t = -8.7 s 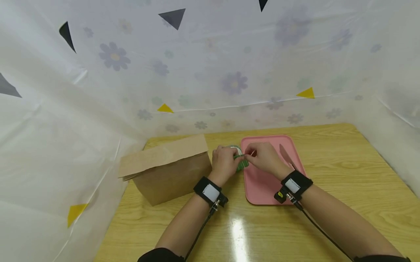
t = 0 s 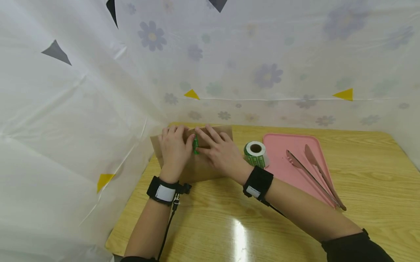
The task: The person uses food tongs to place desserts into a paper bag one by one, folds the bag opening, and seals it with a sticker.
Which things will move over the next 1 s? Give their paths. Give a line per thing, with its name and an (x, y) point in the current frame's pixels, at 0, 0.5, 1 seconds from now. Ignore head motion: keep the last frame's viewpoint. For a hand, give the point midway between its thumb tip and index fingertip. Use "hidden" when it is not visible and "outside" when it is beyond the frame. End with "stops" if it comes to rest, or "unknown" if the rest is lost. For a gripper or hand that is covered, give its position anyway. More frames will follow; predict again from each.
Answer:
right hand: (203, 154) (205, 157) (208, 160)

